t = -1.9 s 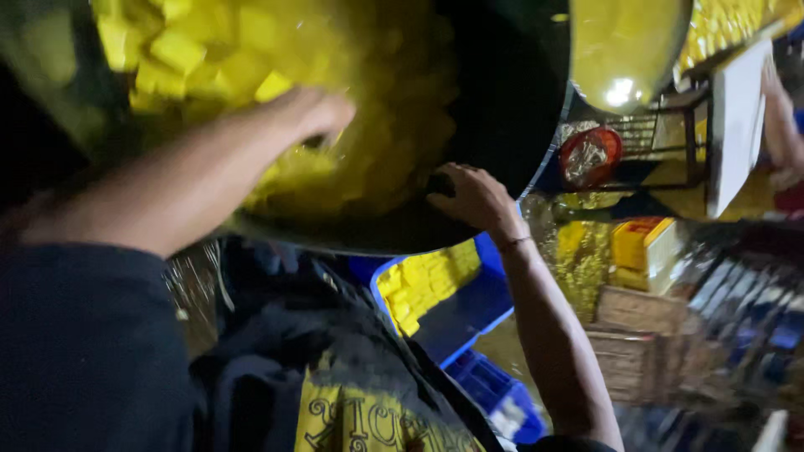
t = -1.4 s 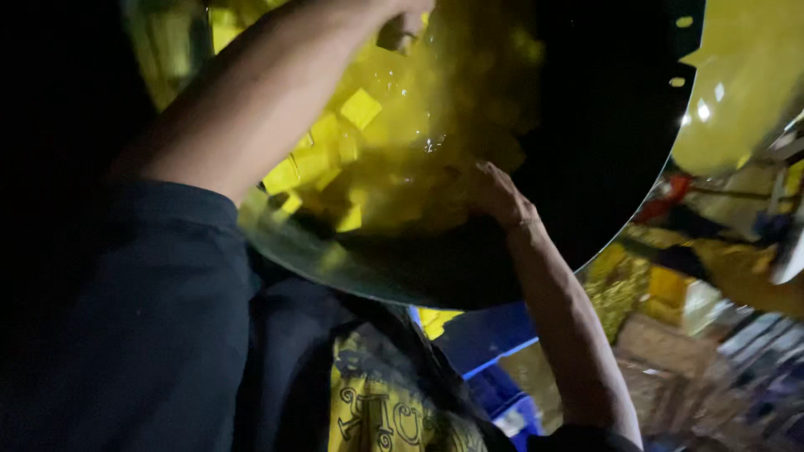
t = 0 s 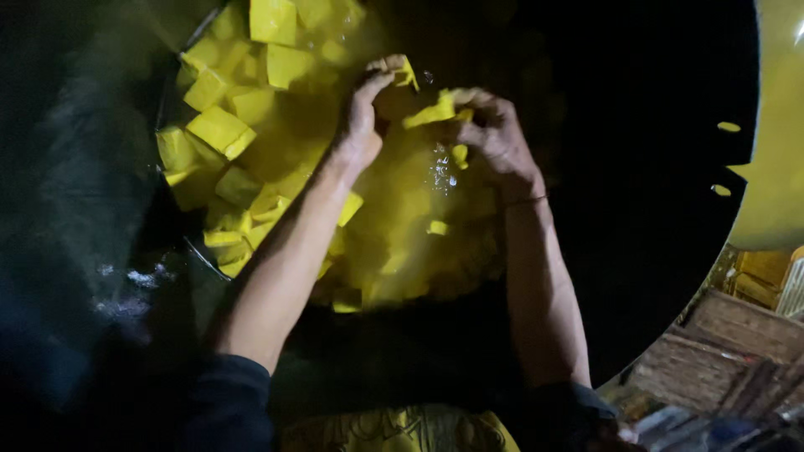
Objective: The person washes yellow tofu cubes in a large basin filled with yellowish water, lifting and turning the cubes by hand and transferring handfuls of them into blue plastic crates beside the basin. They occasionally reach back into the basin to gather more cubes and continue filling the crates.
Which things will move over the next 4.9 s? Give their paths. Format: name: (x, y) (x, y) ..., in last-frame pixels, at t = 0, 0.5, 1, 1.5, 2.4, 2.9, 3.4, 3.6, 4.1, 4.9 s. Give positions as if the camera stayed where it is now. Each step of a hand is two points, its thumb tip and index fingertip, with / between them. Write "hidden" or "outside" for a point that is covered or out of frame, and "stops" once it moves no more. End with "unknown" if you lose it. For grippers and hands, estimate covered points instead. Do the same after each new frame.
handful of yellow tofu cubes: (417, 94) (398, 75) (356, 25) (320, 20) (584, 316) (491, 340) (448, 292) (447, 289) hidden hidden
left hand: (388, 75)/(397, 63) (359, 57)/(392, 45) outside (280, 17)/(293, 2) (609, 317)/(616, 275) (531, 326)/(563, 292) (519, 320)/(568, 289) (518, 316)/(569, 289) (586, 335)/(596, 275) (364, 208)/(353, 210)
right hand: (493, 140)/(457, 89) (427, 97)/(450, 60) (477, 113)/(496, 94) (385, 92)/(395, 66) unknown

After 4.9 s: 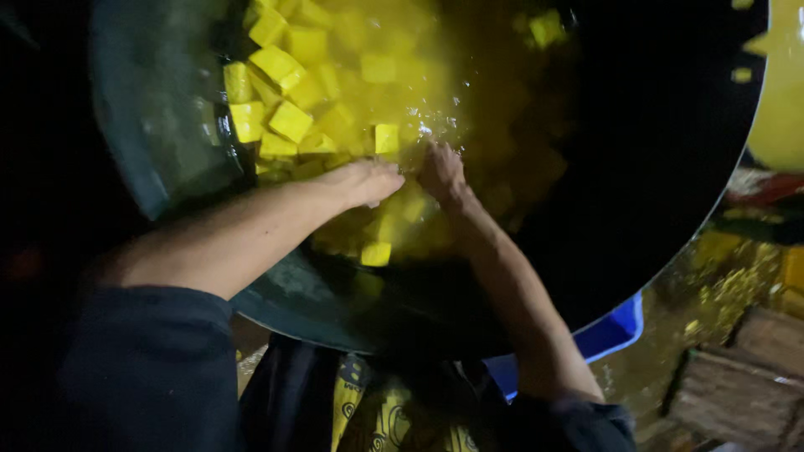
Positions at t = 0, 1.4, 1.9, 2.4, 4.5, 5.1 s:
handful of yellow tofu cubes: hidden (427, 54) (354, 14) (336, 8) hidden hidden
left hand: (386, 188)/(376, 191) (400, 34)/(413, 28) outside outside unknown
right hand: (405, 165)/(419, 141) (440, 45)/(447, 21) (417, 152)/(407, 125) (356, 88)/(356, 81) (617, 274)/(641, 279) (483, 161)/(491, 150)

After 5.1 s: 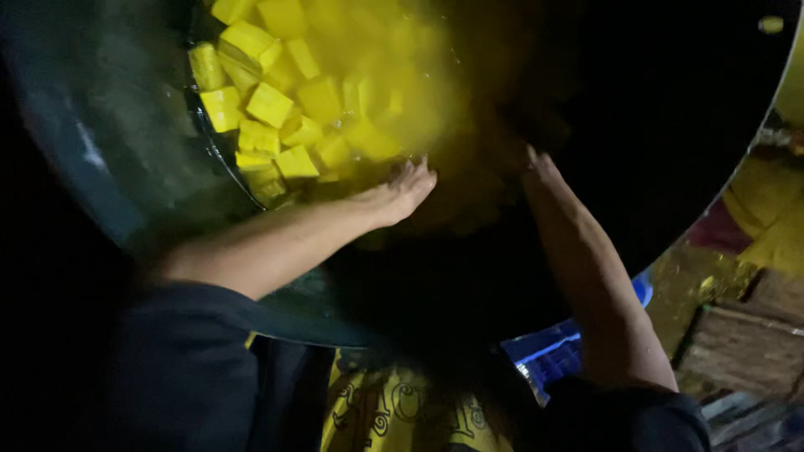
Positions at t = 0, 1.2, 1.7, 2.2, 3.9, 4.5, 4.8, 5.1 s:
handful of yellow tofu cubes: hidden (412, 49) (379, 2) outside (522, 273) hidden hidden hidden
left hand: (421, 191)/(423, 177) (400, 16)/(410, 15) outside outside (603, 240)/(636, 201) (634, 256)/(655, 225) (470, 146)/(482, 127) (375, 199)/(381, 193)
right hand: (478, 129)/(488, 117) (457, 40)/(458, 16) (450, 78)/(446, 60) (394, 51)/(383, 28) (515, 260)/(525, 272) (484, 238)/(491, 225) (633, 248)/(645, 237) (535, 158)/(539, 135)

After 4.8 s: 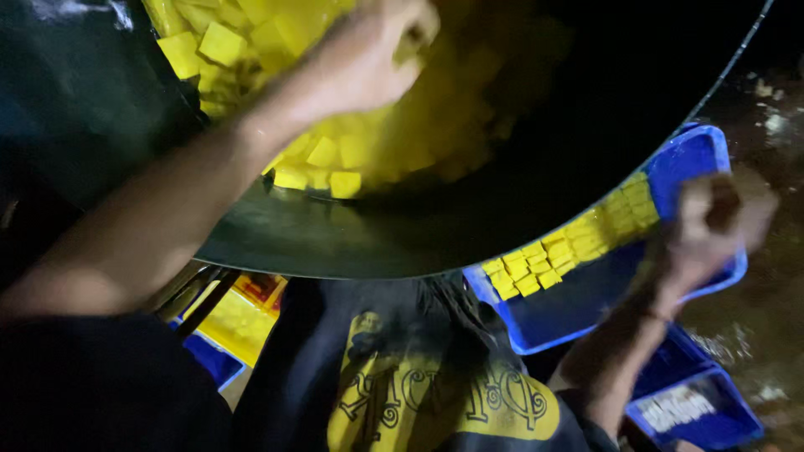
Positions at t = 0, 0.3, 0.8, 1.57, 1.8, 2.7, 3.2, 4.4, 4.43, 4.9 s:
handful of yellow tofu cubes: hidden hidden hidden outside outside outside outside (762, 264) (735, 266) hidden
left hand: (420, 58)/(429, 30) (382, 159)/(390, 154) (362, 76)/(372, 72) outside outside outside outside (730, 193)/(772, 129) (722, 193)/(756, 119) (692, 172)/(727, 79)
right hand: (692, 188)/(711, 172) (509, 64)/(515, 35) (481, 67)/(490, 56) outside outside outside outside (781, 290)/(788, 235) (749, 280)/(750, 235) (539, 171)/(554, 179)

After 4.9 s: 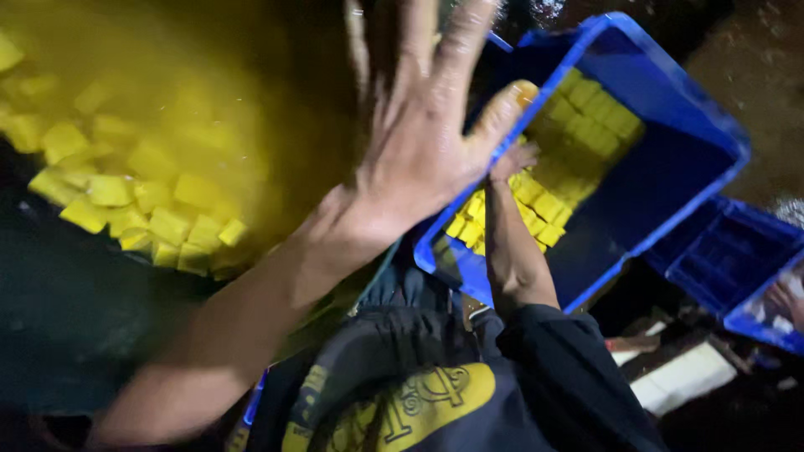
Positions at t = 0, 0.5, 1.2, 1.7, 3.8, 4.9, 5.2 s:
handful of yellow tofu cubes: hidden hidden hidden hidden (124, 24) (608, 171) (565, 184)
left hand: (539, 96)/outside (314, 162)/(311, 145) (337, 161)/(337, 129) (291, 117)/(299, 110) (83, 36)/(98, 10) (543, 116)/(513, 33) (478, 126)/(452, 7)
right hand: (486, 125)/(508, 124) (590, 71)/(629, 34) (358, 82)/(347, 49) outside (96, 34)/(112, 10) (618, 155)/(606, 150) (534, 164)/(573, 165)

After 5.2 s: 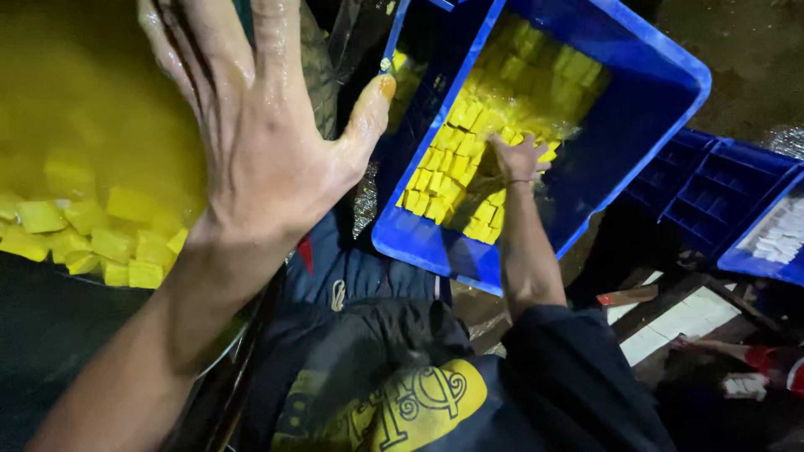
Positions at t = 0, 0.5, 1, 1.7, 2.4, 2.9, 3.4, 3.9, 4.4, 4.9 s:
handful of yellow tofu cubes: hidden hidden hidden hidden (77, 48) (49, 59) (24, 56) (1, 54) outside (584, 77)
right hand: (491, 130)/(535, 126) (473, 110)/(491, 82) (217, 137)/(170, 110) (72, 41)/(71, 33) outside (144, 18)/outside outside outside outside (541, 106)/(515, 20)

